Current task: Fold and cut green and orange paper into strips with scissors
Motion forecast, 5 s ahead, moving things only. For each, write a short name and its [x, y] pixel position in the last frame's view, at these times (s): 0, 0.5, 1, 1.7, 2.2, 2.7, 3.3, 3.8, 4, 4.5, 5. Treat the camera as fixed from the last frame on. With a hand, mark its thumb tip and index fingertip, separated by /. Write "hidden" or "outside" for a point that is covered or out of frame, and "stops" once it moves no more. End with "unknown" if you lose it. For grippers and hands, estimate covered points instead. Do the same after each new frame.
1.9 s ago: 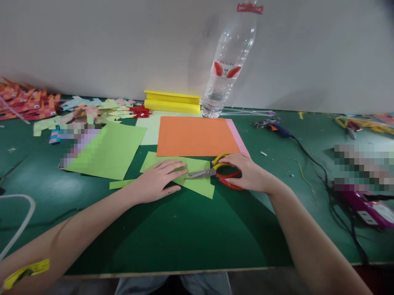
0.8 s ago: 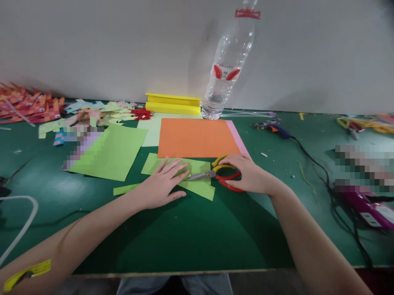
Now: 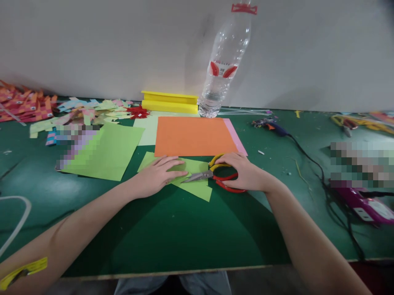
right hand: [224, 182]/[215, 168] [220, 179]/[212, 166] [218, 180]/[209, 167] [215, 180]/[208, 167] [225, 179]/[218, 165] [223, 183]/[216, 169] [219, 180]/[212, 167] [216, 181]/[208, 168] [218, 181]/[209, 169] [221, 181]/[214, 169] [222, 180]/[215, 168]

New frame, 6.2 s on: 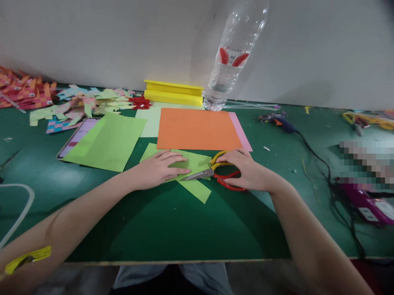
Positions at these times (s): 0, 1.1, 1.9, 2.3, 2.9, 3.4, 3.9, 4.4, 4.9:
left hand: [175, 176]/[189, 172] [176, 175]/[190, 172] [176, 164]/[181, 156] stops
right hand: [224, 179]/[216, 166] [222, 182]/[214, 170] [227, 178]/[224, 162] [226, 187]/[221, 168] [227, 187]/[222, 168] [227, 187]/[222, 169] stops

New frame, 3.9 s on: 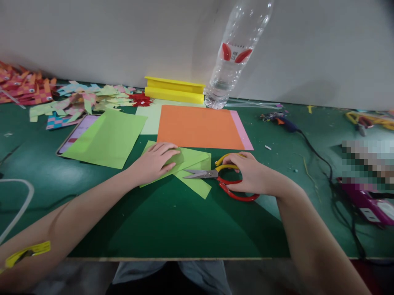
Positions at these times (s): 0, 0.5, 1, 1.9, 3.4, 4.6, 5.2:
red and yellow scissors: [220, 174] [220, 174] [220, 173] [221, 173] [220, 172] [218, 169] [213, 168]
left hand: [176, 163]/[180, 154] [176, 163]/[180, 154] [175, 163]/[179, 154] [175, 163]/[180, 154] [175, 163]/[180, 155] [180, 170]/[187, 167] [178, 169]/[188, 168]
right hand: [226, 184]/[221, 168] [226, 184]/[221, 166] [226, 183]/[222, 166] [226, 183]/[222, 166] [226, 182]/[221, 165] [225, 177]/[219, 163] [220, 177]/[213, 162]

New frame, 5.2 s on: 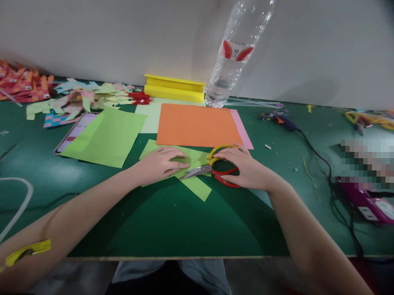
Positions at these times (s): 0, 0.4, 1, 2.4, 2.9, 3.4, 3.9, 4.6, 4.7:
red and yellow scissors: [214, 167] [214, 167] [217, 173] [216, 173] [217, 172] [217, 172] [218, 173] stops
right hand: [220, 176]/[213, 161] [221, 175]/[214, 161] [223, 181]/[218, 166] [220, 183]/[218, 167] [222, 183]/[218, 166] [223, 180]/[218, 164] [223, 184]/[217, 165] [226, 179]/[219, 164] [226, 180]/[219, 165]

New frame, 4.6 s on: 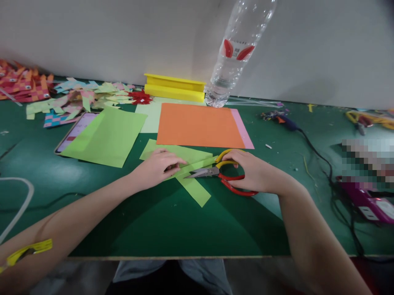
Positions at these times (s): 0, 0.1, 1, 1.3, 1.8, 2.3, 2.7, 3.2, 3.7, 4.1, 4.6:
red and yellow scissors: [220, 171] [222, 172] [220, 174] [219, 171] [217, 169] [217, 170] [216, 170] [212, 171] [214, 171] [216, 171] [218, 170]
right hand: [227, 179]/[220, 164] [227, 180]/[220, 165] [227, 183]/[220, 166] [225, 181]/[217, 165] [224, 178]/[217, 164] [222, 179]/[215, 164] [222, 179]/[214, 164] [219, 181]/[212, 166] [219, 180]/[212, 166] [223, 180]/[216, 165] [224, 180]/[217, 165]

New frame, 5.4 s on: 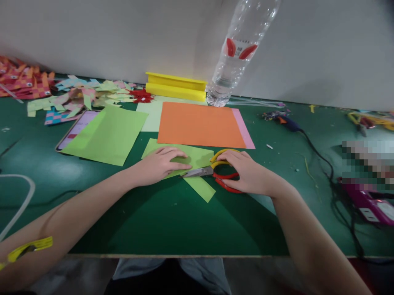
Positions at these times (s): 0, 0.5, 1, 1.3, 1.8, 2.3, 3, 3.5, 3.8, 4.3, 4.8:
red and yellow scissors: [215, 170] [215, 169] [213, 170] [212, 171] [210, 171] [210, 173] [208, 174] [208, 174] [213, 170] [210, 170] [207, 171]
narrow folded green paper strip: [181, 171] [180, 171] [179, 171] [179, 171] [178, 171] [177, 172] [177, 172] [181, 170] [186, 165] [186, 166] [183, 168]
left hand: [174, 166]/[190, 169] [171, 165]/[189, 168] [173, 166]/[189, 168] [173, 166]/[189, 169] [173, 166]/[189, 169] [176, 169]/[189, 169] [177, 171]/[189, 169] [177, 166]/[190, 165] [181, 162]/[191, 158] [172, 164]/[188, 164] [170, 164]/[189, 165]
right hand: [222, 179]/[215, 165] [221, 178]/[214, 164] [220, 178]/[213, 165] [219, 178]/[212, 164] [217, 179]/[210, 165] [216, 182]/[210, 168] [214, 185]/[207, 170] [215, 183]/[209, 169] [219, 179]/[214, 166] [215, 180]/[211, 167] [213, 179]/[207, 165]

